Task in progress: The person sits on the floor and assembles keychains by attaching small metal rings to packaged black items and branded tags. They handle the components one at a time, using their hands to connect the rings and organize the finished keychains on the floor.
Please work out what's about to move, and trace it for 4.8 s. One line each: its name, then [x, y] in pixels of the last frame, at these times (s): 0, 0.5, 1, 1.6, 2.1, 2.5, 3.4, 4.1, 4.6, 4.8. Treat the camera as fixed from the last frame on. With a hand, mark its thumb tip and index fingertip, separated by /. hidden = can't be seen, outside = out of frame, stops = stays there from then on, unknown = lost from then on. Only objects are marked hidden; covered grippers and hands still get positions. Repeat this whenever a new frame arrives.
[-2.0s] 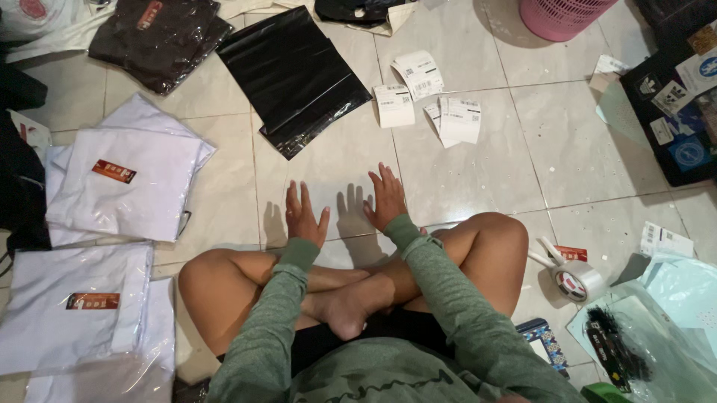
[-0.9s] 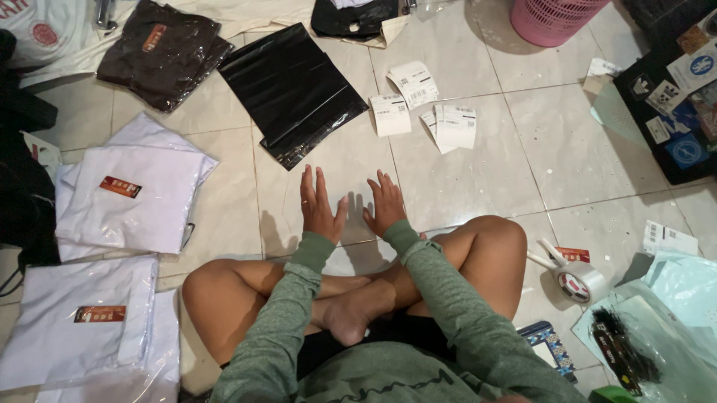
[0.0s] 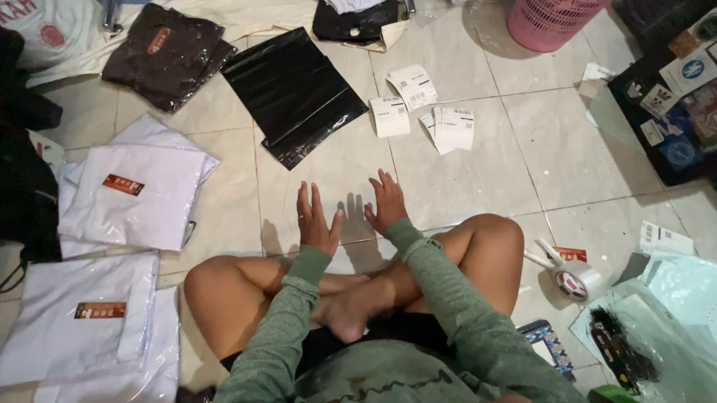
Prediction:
small clear bag of black tag strings: [627, 348] [627, 348] [627, 348] [627, 348] [713, 238] outside [592, 110] [545, 118] [516, 142] [516, 142]
stack of black branded tags: [609, 351] [609, 351] [609, 351] [644, 269] [639, 266] [669, 256] [617, 104] [614, 162] [613, 121] [590, 113]
roll of clear tape: [578, 282] [578, 282] [578, 282] [578, 282] [578, 282] [578, 282] [578, 282] [578, 282] [607, 221] [615, 203]
left hand: [339, 213]/[312, 184] [386, 198]/[378, 200] [458, 196]/[439, 203] [571, 189]/[561, 190] [590, 177]/[583, 178] [582, 175]/[574, 176] [558, 152]/[568, 134] [547, 126]/[545, 109] [564, 154]/[565, 164] [542, 151]/[547, 163]
right hand: [367, 207]/[372, 178] [399, 192]/[402, 179] [463, 204]/[467, 213] [624, 272]/[630, 272] [600, 280]/[638, 272] [627, 263]/[643, 268] [567, 140]/[591, 132] [604, 180]/[596, 174] [580, 149]/[584, 144] [589, 159]/[584, 153]

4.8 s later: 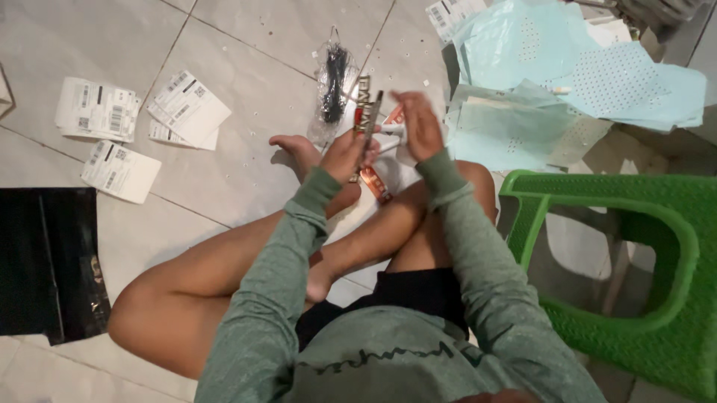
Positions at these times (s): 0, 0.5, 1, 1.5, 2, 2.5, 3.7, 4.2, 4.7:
stack of black branded tags: [364, 123] [311, 194] [296, 238] [365, 176] [426, 10] outside [443, 52] [450, 48] [449, 50]
roll of clear tape: [432, 138] [443, 139] [515, 122] [480, 152] [511, 159] [582, 189] [501, 167] stops
thin bunch of light blue perforated sheets: [518, 129] [518, 129] [518, 129] [518, 129] [518, 129] [518, 129] [539, 151] [574, 144] [661, 124]
left hand: [363, 133]/[377, 132] [303, 176]/[329, 171] [306, 207]/[323, 187] [364, 157]/[376, 156] [396, 7]/[401, 14] outside [436, 79]/[436, 78] stops
right hand: [406, 104]/[396, 96] [441, 165]/[458, 140] [516, 157]/[540, 129] [498, 197]/[498, 174] [527, 190]/[537, 174] [574, 215]/[594, 206] [480, 111]/[536, 103] [548, 140]/[593, 125] [618, 138]/[688, 112]

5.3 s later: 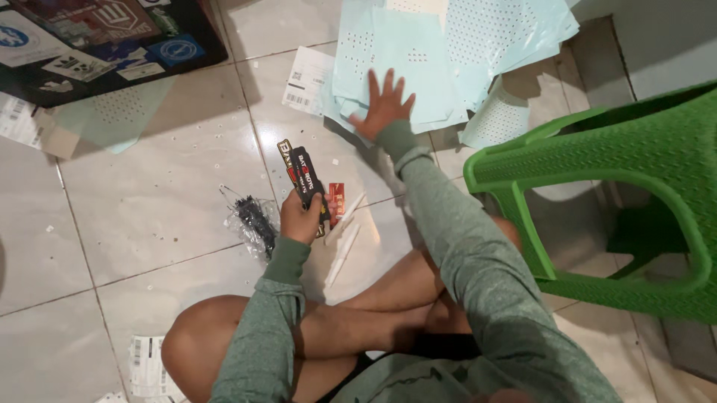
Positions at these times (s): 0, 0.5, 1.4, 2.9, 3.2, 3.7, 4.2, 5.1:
stack of black branded tags: [305, 186] [304, 187] [304, 190] [304, 190] [304, 189] [303, 189] [304, 176] [401, 12]
stack of light blue perforated sheets: [459, 50] [463, 54] [489, 50] [499, 41] [499, 41] [499, 41] [521, 41] [565, 9]
large clear bag of black tag strings: hidden [372, 58] [372, 58] [449, 40] [419, 44] [319, 92] stops
white perforated sheet: hidden hidden hidden [401, 78] [401, 78] [401, 78] [401, 78] [442, 37]
left hand: [318, 195]/[319, 192] [318, 195]/[317, 191] [318, 200]/[317, 196] [318, 201]/[317, 196] [318, 200]/[318, 197] [318, 198]/[317, 195] [318, 190]/[319, 187] [416, 21]/[406, 28]
right hand: [355, 119]/[373, 71] [405, 91]/[406, 54] [448, 71]/[451, 52] [443, 45]/[451, 35] [407, 53]/[433, 29] [374, 83]/[375, 68] [441, 79]/[445, 58] [475, 72]/[474, 45]

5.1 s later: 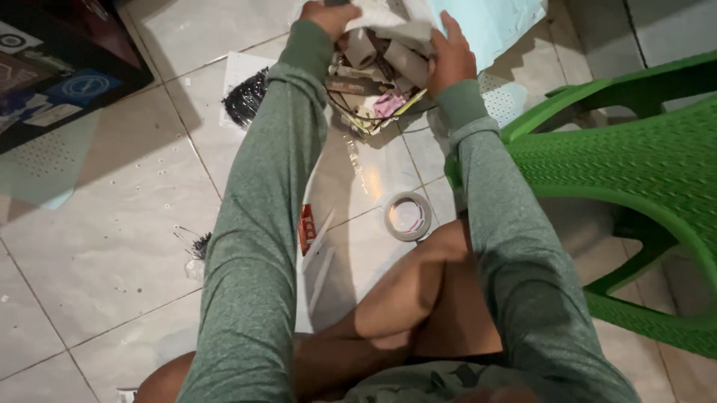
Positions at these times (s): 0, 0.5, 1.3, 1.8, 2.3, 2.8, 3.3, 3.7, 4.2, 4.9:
stack of black branded tags: [336, 4] [336, 7] [336, 11] [311, 18] [314, 33] [250, 61] [214, 209] [252, 228] [254, 221] [246, 209]
stack of light blue perforated sheets: [493, 28] [478, 26] [465, 40] [430, 52] [442, 50] [480, 60] [378, 199] [378, 199] [378, 199] [411, 66]
black branded tag: hidden hidden hidden [327, 95] [343, 80] [373, 68] [296, 197] [215, 347] [207, 352] [260, 271]
white perforated sheet: [392, 25] [369, 4] [376, 28] [338, 41] hidden hidden hidden hidden hidden [330, 76]
left hand: [356, 12]/[347, 21] outside [361, 11]/[353, 18] [336, 24]/[326, 24] [332, 23]/[326, 27] [259, 74]/[272, 82] [205, 217]/[231, 205] [255, 231]/[265, 226] [257, 226]/[258, 225] [301, 160]/[293, 151]
right hand: [435, 62]/[429, 31] [405, 58]/[419, 64] [418, 66]/[420, 63] [357, 101]/[374, 75] [393, 81]/[383, 62] [397, 67]/[407, 41] [353, 129]/[363, 103] [276, 230]/[288, 218] [287, 227]/[295, 218] [397, 81]/[391, 47]

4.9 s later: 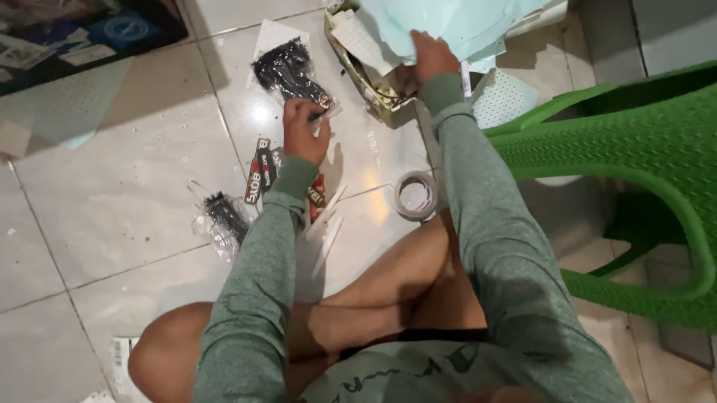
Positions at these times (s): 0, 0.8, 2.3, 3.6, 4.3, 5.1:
stack of light blue perforated sheets: [448, 28] [466, 4] outside outside outside [442, 30]
white marker pen: [466, 81] hidden hidden [476, 38] [491, 33] hidden
left hand: [324, 120]/[318, 109] [394, 58]/[384, 16] [379, 20]/[370, 12] [343, 25]/[337, 18] outside [305, 91]/[270, 89]
right hand: [418, 60]/[417, 26] [402, 85]/[403, 51] [424, 58]/[437, 35] outside outside [469, 21]/[506, 18]

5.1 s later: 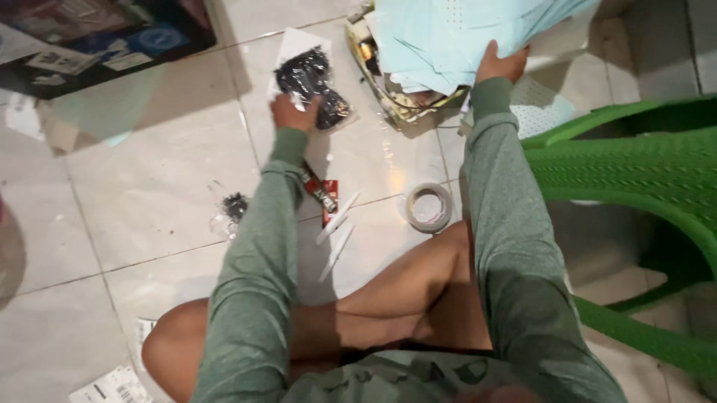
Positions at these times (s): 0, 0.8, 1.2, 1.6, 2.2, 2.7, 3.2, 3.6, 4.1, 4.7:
small clear bag of black tag strings: [233, 213] [233, 213] [233, 213] [233, 213] [243, 228] [234, 204] [214, 187] [219, 193] [221, 189] [206, 193]
stack of light blue perforated sheets: [465, 36] [496, 4] stops
large clear bag of black tag strings: [311, 86] [294, 132] [283, 242] [324, 280] [398, 68] [377, 56] stops
left hand: [320, 95]/[287, 92] [256, 140]/[255, 123] [287, 257]/[288, 241] [319, 297]/[315, 277] [245, 221]/[211, 235] [235, 215]/[222, 212] [202, 206]/[195, 197] [204, 207]/[199, 196] [205, 206]/[199, 197] [200, 206]/[187, 193]
right hand: [492, 28]/[533, 26] [324, 145]/[328, 131] [315, 244]/[324, 215] [345, 270]/[349, 238] [428, 67]/[423, 59] [287, 140]/[285, 131] [232, 163]/[230, 151] [231, 169]/[230, 164] [252, 157]/[253, 146] [333, 127]/[328, 125]

